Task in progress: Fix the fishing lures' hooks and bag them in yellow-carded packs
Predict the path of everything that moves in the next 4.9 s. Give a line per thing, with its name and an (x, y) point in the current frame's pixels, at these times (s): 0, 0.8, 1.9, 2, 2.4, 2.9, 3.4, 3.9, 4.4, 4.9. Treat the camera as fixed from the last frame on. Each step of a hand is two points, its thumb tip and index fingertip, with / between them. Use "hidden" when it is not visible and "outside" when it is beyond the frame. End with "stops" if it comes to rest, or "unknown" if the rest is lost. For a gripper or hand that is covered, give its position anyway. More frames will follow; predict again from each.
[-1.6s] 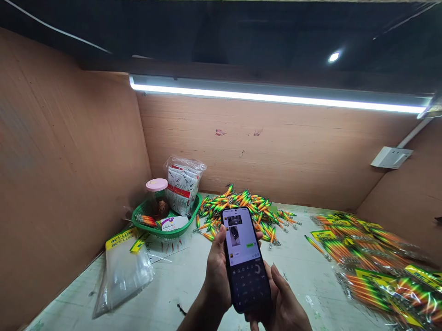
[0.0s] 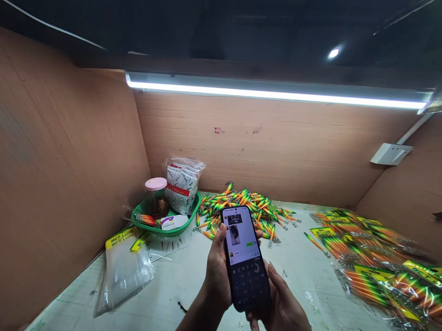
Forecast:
black smartphone: (246, 258) (246, 259) (251, 266) (252, 266) (250, 266) (249, 265) (248, 265) (250, 265) (253, 270) (248, 271)
left hand: (227, 224)/(251, 225) (226, 223)/(252, 228) (230, 229)/(262, 239) (231, 232)/(265, 243) (230, 229)/(262, 239) (229, 226)/(259, 239) (229, 226)/(258, 237) (231, 229)/(262, 240) (236, 233)/(268, 246) (227, 224)/(253, 231)
right hand: (264, 263)/(243, 261) (265, 265)/(243, 262) (260, 262)/(241, 261) (258, 262)/(241, 264) (260, 260)/(241, 259) (259, 263)/(242, 266) (248, 278)/(242, 263) (257, 265)/(242, 263) (261, 258)/(244, 264) (265, 260)/(246, 271)

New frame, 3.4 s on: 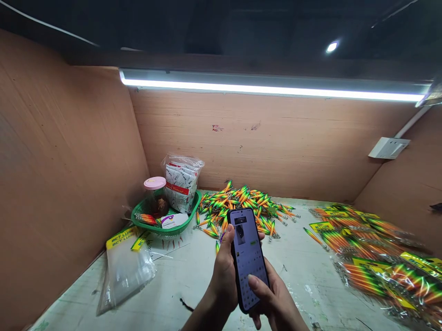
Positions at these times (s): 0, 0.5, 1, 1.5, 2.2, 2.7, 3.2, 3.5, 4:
black smartphone: (249, 260) (250, 261) (253, 265) (249, 266) (249, 267) (255, 278) stops
left hand: (229, 223)/(258, 233) (231, 225)/(262, 236) (235, 229)/(268, 242) (226, 221)/(253, 227) (222, 218)/(258, 229) (233, 222)/(266, 233) (231, 221)/(269, 236) stops
right hand: (248, 273)/(242, 259) (257, 260)/(242, 259) (261, 254)/(245, 260) (265, 255)/(247, 267) (264, 260)/(244, 280) (264, 269)/(248, 224) (273, 303)/(270, 258) (260, 316)/(273, 251) (259, 314)/(276, 250)

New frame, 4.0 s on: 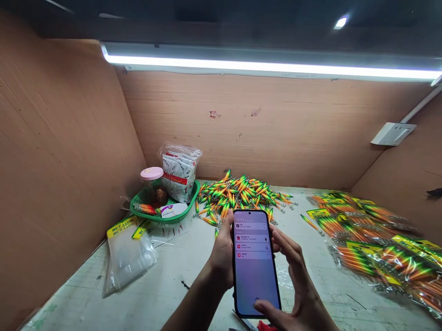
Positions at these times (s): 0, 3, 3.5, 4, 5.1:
black smartphone: (256, 263) hidden (260, 19) hidden hidden

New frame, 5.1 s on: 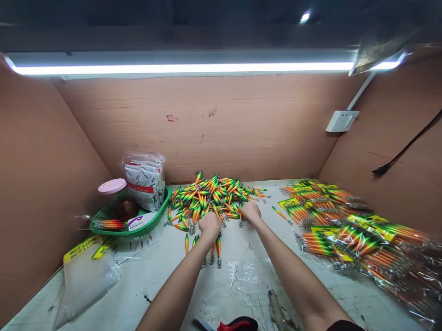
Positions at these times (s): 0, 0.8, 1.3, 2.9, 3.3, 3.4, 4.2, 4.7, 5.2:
red and black pliers: (224, 325) (224, 325) (224, 325) hidden (248, 326) outside outside stops
green and orange fishing lure: hidden (238, 254) (242, 291) hidden (184, 249) stops
green and orange fishing lure: hidden (261, 257) (247, 290) hidden (200, 313) (195, 314) (203, 311) (203, 312) (202, 317)
left hand: (220, 219)/(214, 218) (240, 247)/(241, 251) (243, 286)/(250, 278) unknown
right hand: (239, 205)/(242, 204) (264, 253)/(259, 249) (258, 280)/(251, 269) unknown

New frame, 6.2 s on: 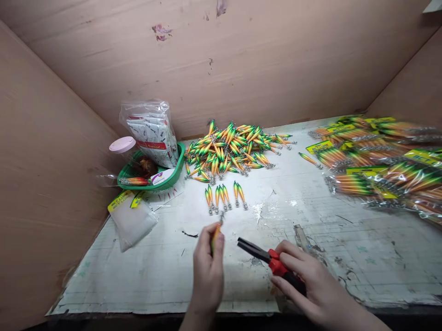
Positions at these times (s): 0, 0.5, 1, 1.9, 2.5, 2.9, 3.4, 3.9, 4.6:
red and black pliers: (274, 262) (246, 265) (248, 267) (248, 267) (248, 267) (248, 267) (248, 267) (248, 267) (308, 263)
green and orange fishing lure: hidden hidden hidden (280, 197) (282, 213) (277, 216) (257, 212) (230, 213) (244, 228)
green and orange fishing lure: (309, 159) (309, 159) (309, 167) (309, 194) (297, 213) (291, 215) (275, 208) (249, 191) (249, 191)
right hand: (273, 274)/(277, 282) (262, 255)/(264, 253) unknown

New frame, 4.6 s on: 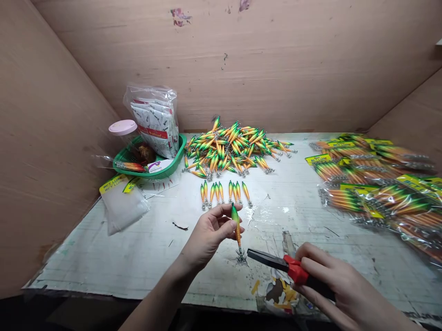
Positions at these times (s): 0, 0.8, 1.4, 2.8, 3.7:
red and black pliers: (294, 268) (287, 265) (282, 259) (270, 249) (276, 248)
left hand: (242, 220)/(241, 208) (250, 227)/(250, 216) (243, 222)/(243, 214) (230, 225)/(233, 215) (233, 236)/(241, 218)
right hand: (299, 280)/(297, 287) (291, 275)/(293, 282) (286, 267)/(291, 276) (268, 259)/(271, 266) (275, 256)/(277, 265)

